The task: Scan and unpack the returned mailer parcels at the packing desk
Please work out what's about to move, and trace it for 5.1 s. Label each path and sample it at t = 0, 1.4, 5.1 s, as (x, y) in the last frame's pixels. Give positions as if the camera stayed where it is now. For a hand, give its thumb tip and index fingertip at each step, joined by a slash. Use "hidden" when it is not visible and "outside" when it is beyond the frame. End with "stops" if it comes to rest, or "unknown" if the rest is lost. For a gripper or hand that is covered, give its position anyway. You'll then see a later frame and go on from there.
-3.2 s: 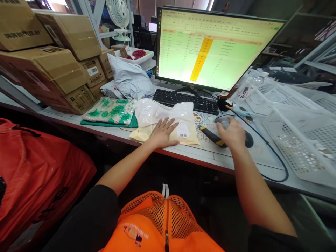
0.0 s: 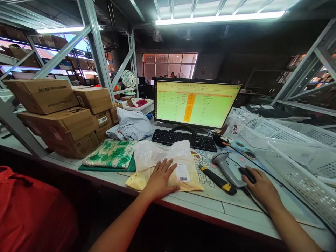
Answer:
green leaf-print bubble mailer: (110, 154) (110, 154) (155, 185)
black computer mouse: (248, 175) (247, 176) (252, 181)
left hand: (178, 189)/(177, 165) (179, 189)/(176, 162) (169, 213)/(162, 182)

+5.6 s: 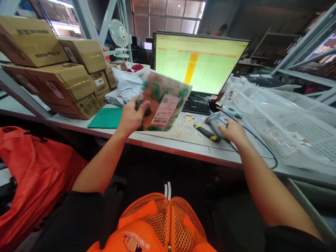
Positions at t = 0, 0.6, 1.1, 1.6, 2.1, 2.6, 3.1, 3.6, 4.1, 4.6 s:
green leaf-print bubble mailer: (163, 102) (165, 124) (167, 126) (167, 125) (167, 126) (164, 122) (168, 129) stops
gray barcode scanner: (216, 124) (214, 114) (200, 116) (214, 117) (214, 119) stops
black and yellow utility knife: (206, 133) (206, 133) (206, 133) (206, 133) (206, 133) (206, 133) (206, 126) (160, 114) (185, 135) (197, 121)
left hand: (151, 106)/(150, 103) (153, 116)/(154, 119) (157, 122)/(156, 122) (156, 121)/(156, 123) (157, 121)/(156, 123) (153, 118)/(151, 119) (166, 142)/(170, 134) (161, 139)/(154, 130) (161, 140)/(154, 131) (173, 133)/(172, 129)
right hand: (218, 125)/(221, 119) (210, 122)/(215, 125) (199, 122)/(203, 125) (211, 116)/(214, 117) (197, 114)/(196, 115) (193, 120)/(194, 117) (209, 126)/(206, 122) (162, 115)/(159, 114) (190, 137)/(182, 137) (200, 126)/(197, 119)

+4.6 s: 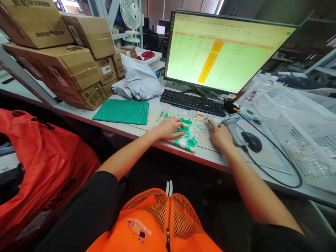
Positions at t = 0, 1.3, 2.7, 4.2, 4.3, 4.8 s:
black and yellow utility knife: (211, 122) (214, 121) (198, 142) (218, 136) stops
left hand: (182, 134)/(181, 130) (175, 125)/(172, 124) (166, 140)/(162, 133) (189, 133)/(181, 136) stops
right hand: (213, 129)/(210, 121) (215, 122)/(216, 117) (203, 146)/(196, 145) (187, 135)/(183, 126) stops

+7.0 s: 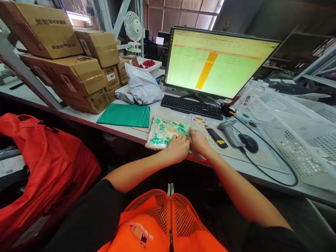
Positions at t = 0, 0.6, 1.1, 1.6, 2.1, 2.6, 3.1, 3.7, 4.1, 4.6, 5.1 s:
green leaf-print bubble mailer: (168, 134) (171, 136) (163, 130) (189, 133) (177, 164) (178, 174) (175, 176) (166, 148) (171, 140) (185, 142) (186, 133)
flat tan box: (171, 132) (172, 132) (167, 126) hidden hidden hidden hidden hidden hidden hidden (169, 134)
left hand: (188, 146)/(186, 143) (194, 150)/(186, 148) (179, 146)/(177, 138) (190, 147)/(192, 140) (171, 167)/(165, 178) (174, 175)/(178, 163) (169, 180)/(172, 176) (147, 174)/(150, 180) (173, 148)/(171, 146) (185, 125)/(181, 129) (175, 137)/(168, 138)
right hand: (187, 135)/(187, 131) (190, 122)/(191, 126) (183, 117)/(188, 124) (195, 109)/(193, 127) (185, 112)/(189, 124) (181, 131)/(182, 140) (177, 131)/(176, 139) (168, 93)/(171, 103) (175, 83)/(177, 102) (183, 93)/(182, 96) (199, 47)/(203, 67)

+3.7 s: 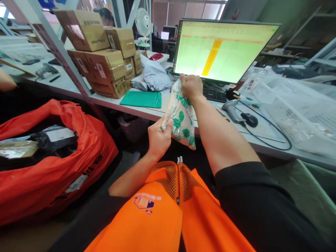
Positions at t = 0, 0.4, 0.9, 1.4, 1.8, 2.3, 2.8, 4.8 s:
green leaf-print bubble mailer: (180, 114) (184, 106) (194, 113) (195, 101) (196, 110) (169, 78) (191, 71) (145, 105)
flat tan box: hidden hidden hidden (184, 99) (182, 116) (158, 105) (169, 102) hidden
left hand: (171, 120)/(171, 128) (187, 107)/(184, 109) (195, 96)/(191, 101) (189, 97)/(182, 105) (176, 97)/(182, 111) (148, 97)/(158, 102) (167, 101)/(167, 103) unknown
right hand: (180, 74)/(182, 84) (188, 61)/(188, 78) (192, 74)/(191, 76) (206, 34)/(208, 50) (216, 34)/(218, 57) (194, 88)/(200, 91) (177, 123)/(185, 105) (209, 127)/(206, 143)

